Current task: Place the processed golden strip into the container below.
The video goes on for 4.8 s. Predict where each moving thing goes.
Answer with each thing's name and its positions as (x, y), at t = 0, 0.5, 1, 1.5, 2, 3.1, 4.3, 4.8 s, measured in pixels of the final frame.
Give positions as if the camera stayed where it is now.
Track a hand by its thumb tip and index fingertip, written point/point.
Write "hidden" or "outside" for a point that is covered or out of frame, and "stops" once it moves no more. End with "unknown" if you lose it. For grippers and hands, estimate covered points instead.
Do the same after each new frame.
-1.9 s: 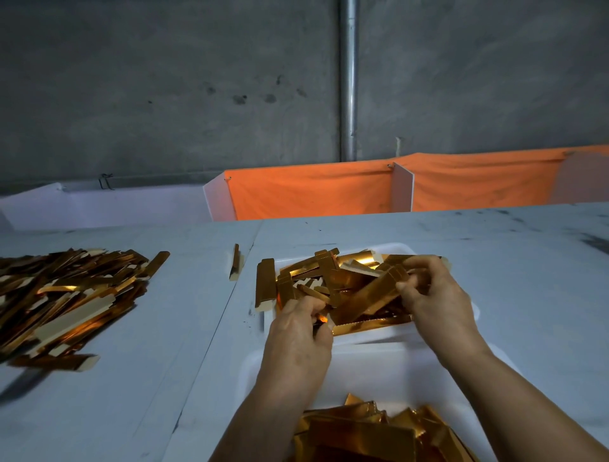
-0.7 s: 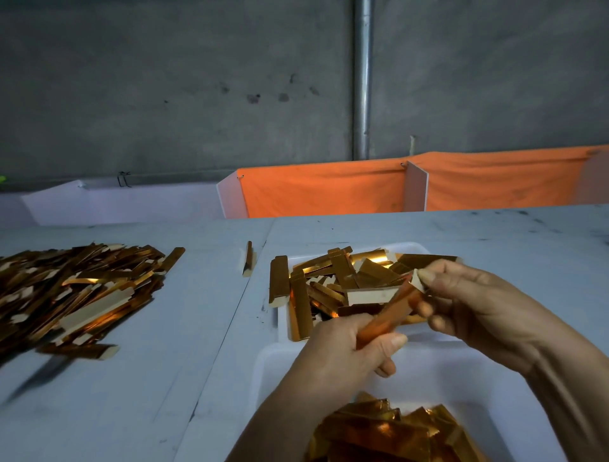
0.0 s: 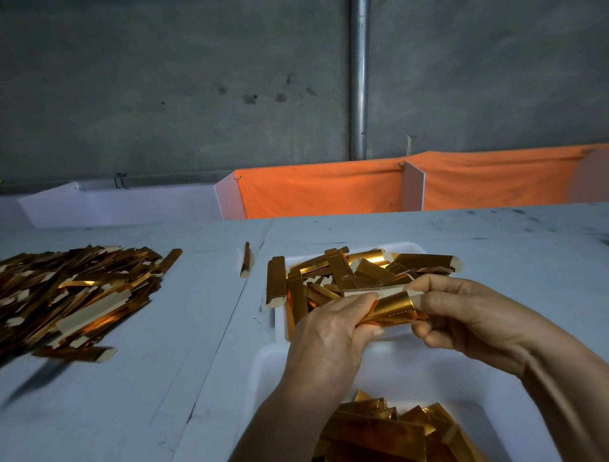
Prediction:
golden foil cardboard strip: (390, 309) (392, 314) (389, 319) (382, 326) (383, 292) (379, 300) (393, 319) (389, 318)
left hand: (387, 319)/(384, 274) (386, 329)/(385, 275) (383, 332)/(387, 282) (392, 341)/(385, 302) (361, 313)/(374, 256) (389, 312)/(368, 255) (391, 328)/(398, 284) (393, 326)/(397, 296)
right hand: (404, 303)/(400, 301) (406, 315)/(413, 311) (398, 319)/(395, 320) (395, 315)/(384, 321) (404, 282)/(408, 276) (393, 300)/(392, 294) (397, 312)/(374, 322) (398, 304)/(394, 320)

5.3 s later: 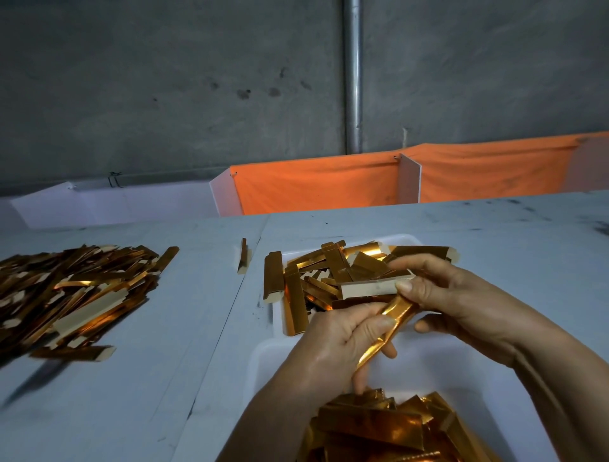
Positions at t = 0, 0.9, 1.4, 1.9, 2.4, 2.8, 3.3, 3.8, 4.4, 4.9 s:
golden foil cardboard strip: (385, 329) (388, 304) (386, 303) (388, 303) (384, 298) (385, 297) (383, 301) (384, 307) (384, 311) (380, 312)
left hand: (387, 315)/(403, 324) (393, 314)/(389, 266) (387, 314)/(383, 270) (389, 311)/(387, 267) (385, 308)/(382, 261) (385, 306)/(382, 259) (385, 310)/(382, 262) (385, 317)/(383, 267) (385, 319)/(389, 269) (385, 323)/(387, 299)
right hand: (400, 285)/(383, 272) (402, 288)/(391, 291) (400, 287)/(399, 289) (401, 286)/(396, 286) (405, 298)/(390, 280) (405, 301)/(397, 282) (391, 299)/(389, 293) (392, 287)/(389, 295) (386, 302)/(388, 299) (392, 300)/(388, 294)

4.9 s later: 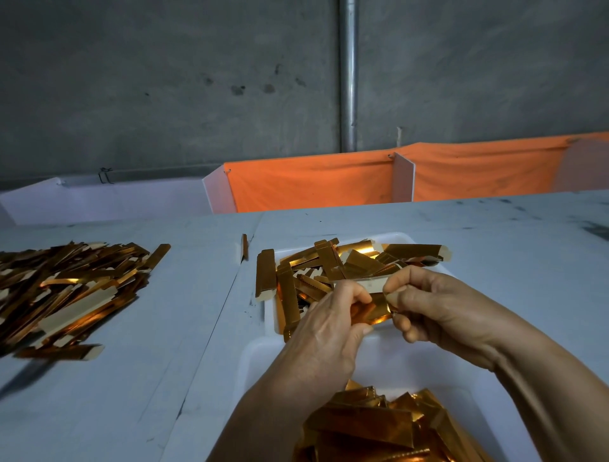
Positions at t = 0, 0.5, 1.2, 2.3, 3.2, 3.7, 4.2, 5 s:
golden foil cardboard strip: (372, 311) (371, 311) (380, 307) (360, 320) (365, 308) (364, 306) (370, 305) (359, 304)
left hand: (377, 321)/(379, 297) (378, 323)/(384, 299) (384, 321)/(384, 295) (359, 298)/(347, 280) (382, 316)/(375, 274) (374, 309)/(374, 269) (372, 305)/(381, 276) (379, 313)/(369, 277)
right hand: (384, 298)/(380, 292) (385, 299)/(377, 297) (394, 292)/(378, 290) (357, 351)/(357, 328) (382, 288)/(379, 294) (365, 289)/(371, 295) (372, 306)/(369, 308) (385, 290)/(379, 280)

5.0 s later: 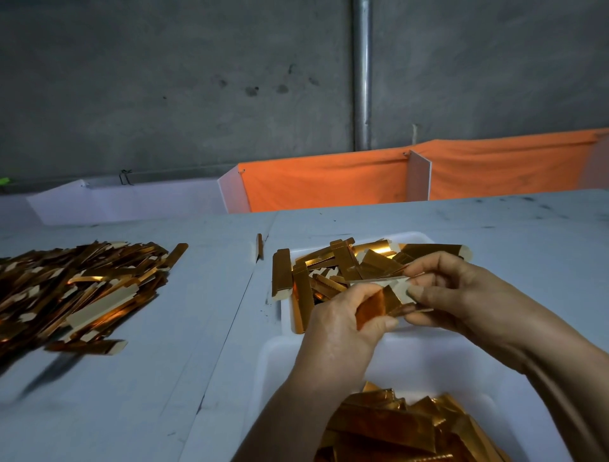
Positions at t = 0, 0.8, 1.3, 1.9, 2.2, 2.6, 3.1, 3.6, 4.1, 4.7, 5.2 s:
golden foil cardboard strip: (378, 305) (385, 309) (388, 322) (386, 321) (389, 320) (393, 325) (399, 314) (412, 327) (390, 408) (408, 419) (408, 419)
golden foil strip with white inside: (376, 283) (376, 283) (376, 283) (376, 283) (376, 283) (376, 283) (376, 283) (376, 283) (376, 283) (388, 269) (361, 309)
left hand: (398, 314)/(388, 278) (401, 321)/(399, 288) (406, 334)/(401, 289) (404, 333)/(403, 292) (404, 333)/(405, 293) (400, 335)/(404, 293) (410, 321)/(415, 288) (416, 335)/(433, 318) (434, 388)/(433, 341) (369, 300)/(377, 286) (346, 289)/(357, 278)
right hand: (405, 291)/(398, 280) (410, 311)/(398, 295) (403, 320)/(401, 311) (407, 317)/(399, 305) (403, 312)/(400, 305) (401, 319)/(394, 310) (414, 296)/(402, 299) (426, 319)/(420, 319) (415, 362)/(423, 361) (402, 287)/(386, 276) (403, 304)/(396, 321)

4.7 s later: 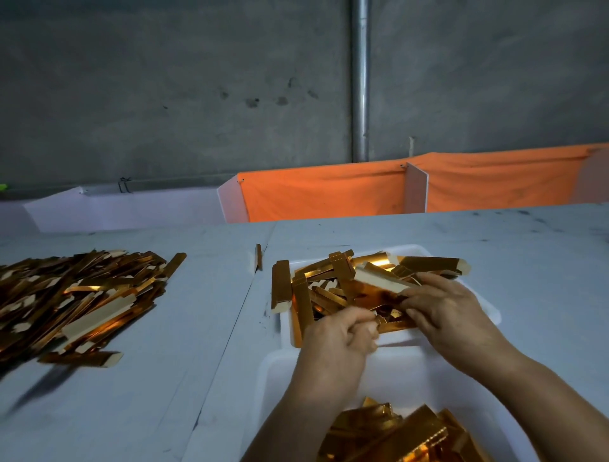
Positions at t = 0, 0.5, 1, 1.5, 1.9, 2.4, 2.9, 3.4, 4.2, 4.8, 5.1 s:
golden foil strip with white inside: (388, 284) (364, 325) (379, 309) (392, 312) (391, 316) (389, 318) (390, 322) (396, 319) (389, 274) (409, 302) (387, 307)
left hand: (369, 314)/(377, 300) (346, 303)/(357, 292) (365, 290)/(378, 291) (394, 303)/(396, 278) (413, 319)/(399, 296) (405, 317)/(397, 300) (395, 308)/(391, 303) (401, 320)/(382, 325) (383, 308)/(376, 307) (400, 295)/(371, 251) (388, 313)/(379, 281)
right hand: (401, 301)/(385, 290) (402, 318)/(395, 335) (405, 285)/(406, 281) (412, 287)/(407, 286) (414, 317)/(399, 299) (414, 305)/(406, 296) (409, 316)/(390, 304) (404, 315)/(404, 314) (418, 276)/(409, 252) (403, 294)/(390, 282) (388, 293)/(372, 296)

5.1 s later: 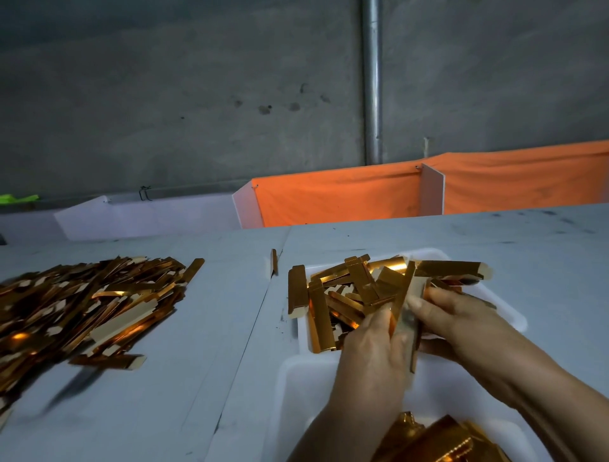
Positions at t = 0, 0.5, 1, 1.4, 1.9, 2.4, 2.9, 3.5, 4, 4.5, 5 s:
golden foil strip with white inside: (407, 314) (410, 305) (406, 302) (412, 296) (413, 294) (412, 293) (408, 315) (414, 322) (409, 339) (413, 348) (411, 352)
left hand: (407, 319)/(397, 287) (416, 315)/(396, 278) (419, 320)/(394, 275) (415, 318)/(379, 266) (416, 326)/(392, 265) (410, 307)/(387, 267) (396, 314)/(411, 302) (415, 314)/(437, 312) (416, 334)/(430, 320) (387, 301)/(432, 327) (409, 323)/(428, 328)
right hand: (406, 299)/(390, 302) (409, 315)/(391, 300) (410, 307)/(398, 290) (412, 302)/(406, 300) (411, 292)/(427, 280) (414, 287)/(422, 276) (427, 287)/(424, 268) (426, 295)/(424, 292) (422, 295)/(422, 295) (420, 296)/(422, 296) (416, 297)/(416, 295)

